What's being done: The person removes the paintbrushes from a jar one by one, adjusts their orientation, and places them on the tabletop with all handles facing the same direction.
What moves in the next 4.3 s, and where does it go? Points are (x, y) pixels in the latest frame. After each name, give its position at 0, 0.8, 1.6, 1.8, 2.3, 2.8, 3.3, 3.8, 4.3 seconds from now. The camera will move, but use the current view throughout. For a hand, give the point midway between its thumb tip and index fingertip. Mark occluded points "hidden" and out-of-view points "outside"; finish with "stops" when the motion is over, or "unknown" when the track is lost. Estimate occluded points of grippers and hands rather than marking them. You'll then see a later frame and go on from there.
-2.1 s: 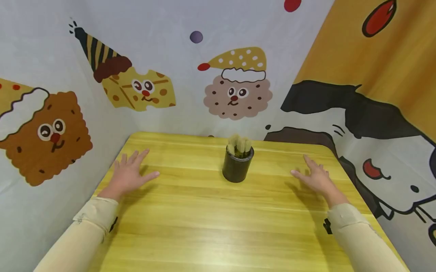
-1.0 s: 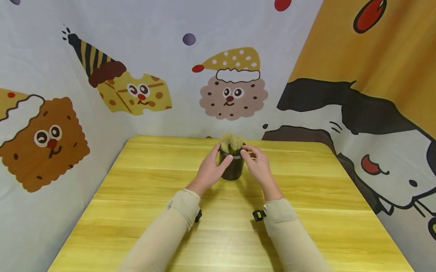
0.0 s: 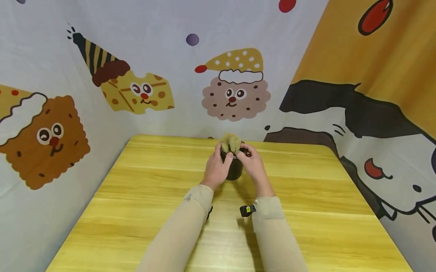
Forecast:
narrow yellow-handled paintbrush: hidden (242, 148) (263, 171) (258, 174) (254, 180) stops
right hand: (239, 149) (246, 144) (266, 160) (260, 166) (256, 170) (257, 170) (257, 167) (248, 134) (235, 146)

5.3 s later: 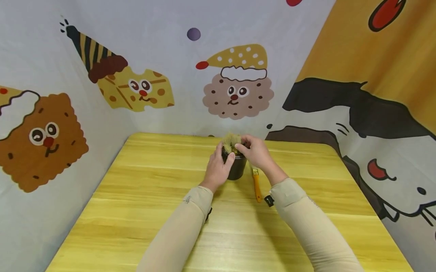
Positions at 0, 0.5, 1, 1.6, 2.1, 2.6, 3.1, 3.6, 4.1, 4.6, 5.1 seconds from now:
wide yellow-handled paintbrush: hidden (237, 148) (238, 149) (242, 150) (244, 151) (243, 150) (271, 129) (276, 183) (270, 187) stops
right hand: (239, 146) (240, 141) (239, 139) (239, 142) (238, 144) (244, 135) (280, 111) (274, 164) (270, 170) stops

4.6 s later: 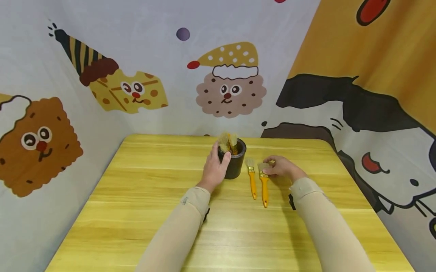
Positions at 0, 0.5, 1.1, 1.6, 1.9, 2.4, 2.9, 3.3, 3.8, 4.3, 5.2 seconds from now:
medium yellow-handled paintbrush: hidden hidden hidden hidden hidden hidden hidden (231, 147) (231, 147) (236, 143) (237, 135)
right hand: (265, 167) (265, 167) (264, 166) (250, 140) (239, 141) (236, 142) (234, 143) (232, 143) (231, 147) (233, 129) (247, 119)

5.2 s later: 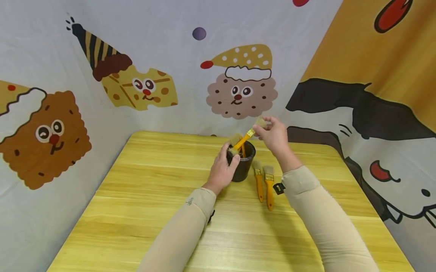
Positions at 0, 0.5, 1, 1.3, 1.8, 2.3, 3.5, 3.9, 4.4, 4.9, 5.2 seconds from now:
medium yellow-handled paintbrush: (247, 137) (248, 142) (247, 142) (244, 137) (237, 142) (241, 145) (242, 146) (244, 148) (246, 152) (248, 154) (248, 155)
right hand: (258, 121) (257, 129) (256, 128) (251, 122) (241, 126) (248, 129) (247, 134) (246, 140) (245, 149) (247, 155) (246, 156)

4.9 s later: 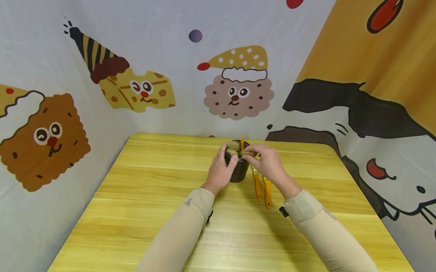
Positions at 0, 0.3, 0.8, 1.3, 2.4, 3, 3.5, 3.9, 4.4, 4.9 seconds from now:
medium yellow-handled paintbrush: (245, 154) (245, 154) (245, 155) (245, 155) (245, 154) (252, 148) (283, 160) (271, 180) (266, 184) (269, 185)
right hand: (244, 155) (243, 156) (243, 156) (243, 156) (244, 150) (258, 142) (297, 144) (272, 160) (271, 166) (268, 170)

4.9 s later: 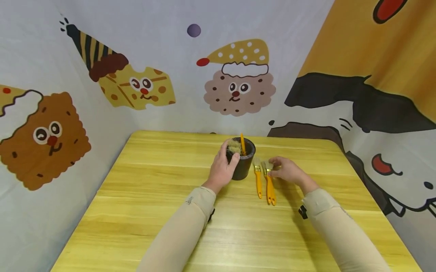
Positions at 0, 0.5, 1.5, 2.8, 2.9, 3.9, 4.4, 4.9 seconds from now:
medium yellow-handled paintbrush: (271, 182) (279, 183) (279, 182) hidden hidden (275, 167) stops
right hand: (270, 167) (272, 167) (277, 166) (236, 137) (235, 137) (237, 136) (235, 138) (232, 140)

